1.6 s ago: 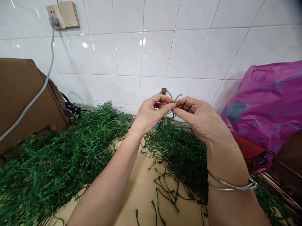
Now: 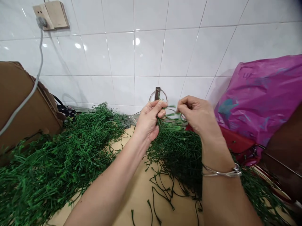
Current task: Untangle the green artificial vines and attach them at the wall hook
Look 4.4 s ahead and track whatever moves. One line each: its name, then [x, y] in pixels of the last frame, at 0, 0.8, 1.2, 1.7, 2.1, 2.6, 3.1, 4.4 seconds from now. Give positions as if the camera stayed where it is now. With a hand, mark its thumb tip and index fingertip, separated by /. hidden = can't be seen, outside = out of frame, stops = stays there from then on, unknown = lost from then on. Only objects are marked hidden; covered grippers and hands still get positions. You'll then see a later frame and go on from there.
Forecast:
green artificial vine sprig: [165, 113] [169, 106] [162, 110] [154, 113] [153, 113] [169, 110] [173, 111] [166, 107]
left hand: [166, 100]/[163, 104] [171, 106]/[170, 107] [166, 101]/[164, 104] [156, 101]/[154, 103] [157, 96]/[155, 101] [166, 100]/[168, 106] [169, 113]/[168, 116] [164, 110]/[162, 113]
right hand: [180, 109]/[177, 111] [164, 110]/[172, 121] [160, 109]/[162, 117] [155, 113]/[158, 123] [189, 113]/[188, 119] [163, 113]/[161, 118] [176, 112]/[176, 110] [193, 112]/[197, 113]

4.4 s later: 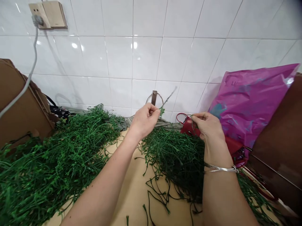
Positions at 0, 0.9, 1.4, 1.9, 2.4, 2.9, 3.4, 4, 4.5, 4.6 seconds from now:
green artificial vine sprig: [162, 110] [154, 111] [153, 111] [164, 114] [163, 113] [165, 115] [166, 115] [164, 115] [168, 109] [164, 111]
left hand: [160, 113]/[158, 116] [163, 115]/[159, 117] [164, 113]/[159, 117] [179, 119]/[173, 120] [170, 122]/[172, 117] [165, 123]/[163, 116] [168, 121]/[163, 119] [164, 119]/[160, 121] [169, 116]/[166, 119] [167, 115]/[164, 118]
right hand: [187, 115]/[192, 116] [164, 113]/[163, 111] [163, 114]/[161, 117] [191, 113]/[187, 117] [181, 105]/[176, 108] [168, 114]/[168, 118] [169, 115]/[167, 117] [165, 119]/[168, 119] [193, 115]/[196, 115] [194, 115]/[193, 113]

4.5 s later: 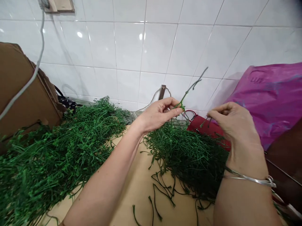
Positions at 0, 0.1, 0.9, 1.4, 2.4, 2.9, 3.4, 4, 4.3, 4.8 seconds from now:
green artificial vine sprig: [182, 104] [176, 106] [175, 109] [172, 106] [174, 104] [171, 104] [178, 105] [172, 98] [166, 97] [166, 97]
left hand: [183, 112]/[178, 114] [179, 111]/[175, 113] [175, 113]/[172, 115] [174, 111]/[167, 115] [179, 110]/[173, 118] [175, 111]/[168, 116] [186, 114]/[180, 116] [177, 105]/[175, 107] [172, 98]/[171, 101] unknown
right hand: [205, 112]/[210, 112] [207, 112]/[206, 110] [179, 111]/[177, 112] [175, 109]/[172, 107] [178, 110]/[173, 111] [176, 112]/[174, 114] [221, 107]/[214, 107] [172, 106]/[167, 108] [170, 106]/[172, 114] [143, 124]/[152, 140]

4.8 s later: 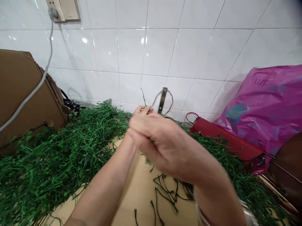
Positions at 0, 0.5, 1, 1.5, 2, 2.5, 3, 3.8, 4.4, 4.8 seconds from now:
green artificial vine sprig: [167, 101] [167, 101] [186, 147] [150, 217] outside outside [162, 208] [125, 221] [137, 224] outside
right hand: [144, 129]/[154, 144] [176, 123]/[173, 120] [174, 144]/[168, 149] [168, 212]/[156, 186] [162, 197]/[159, 181] [162, 205]/[157, 195] [179, 200]/[174, 202] [193, 206]/[192, 212] [198, 192]/[194, 175] [164, 209]/[161, 202]

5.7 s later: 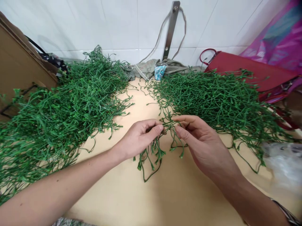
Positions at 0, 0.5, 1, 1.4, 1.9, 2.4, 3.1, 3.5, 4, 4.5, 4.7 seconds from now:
green artificial vine sprig: [159, 141] [159, 143] [163, 138] [164, 137] [164, 137] [166, 134] [167, 137] [165, 141] [176, 157] [163, 132] [167, 137]
left hand: [166, 125]/[162, 136] [168, 122]/[164, 117] [166, 132]/[168, 131] [167, 133]/[165, 133] [171, 127]/[167, 130] [171, 130]/[165, 127] [173, 125]/[164, 128] [170, 130]/[163, 131] [183, 139]/[172, 144] [166, 119]/[163, 120] [171, 122]/[165, 123]
right hand: [175, 126]/[172, 122] [174, 128]/[170, 128] [176, 127]/[176, 133] [179, 123]/[177, 122] [182, 123]/[183, 121] [180, 124]/[187, 120] [176, 126]/[180, 120] [170, 128]/[176, 125] [193, 124]/[194, 125] [226, 103]/[215, 104] [178, 121]/[169, 124]

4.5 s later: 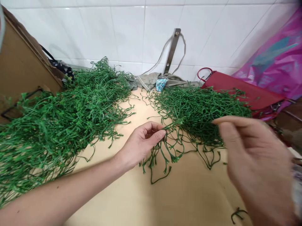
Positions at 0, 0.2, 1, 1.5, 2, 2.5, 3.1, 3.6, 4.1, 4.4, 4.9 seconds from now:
green artificial vine sprig: [164, 144] [168, 150] [170, 153] [165, 156] [162, 164] [163, 163] [163, 164] [160, 167] [159, 171] [156, 161] [152, 156]
left hand: [168, 132]/[165, 133] [172, 135]/[166, 135] [167, 140]/[164, 140] [165, 142]/[166, 140] [174, 138]/[168, 142] [170, 131]/[165, 138] [170, 144]/[167, 143] [166, 145]/[166, 147] [156, 149]/[160, 152] [157, 141]/[157, 141] [155, 132]/[153, 122]
right hand: [224, 122]/[213, 120] [179, 135]/[170, 137] [181, 138]/[179, 140] [175, 146]/[172, 147] [168, 149]/[175, 153] [171, 145]/[169, 148] [170, 144]/[172, 152] [174, 151]/[176, 159] [169, 160]/[172, 164] [174, 158]/[174, 160] [176, 145]/[177, 154]

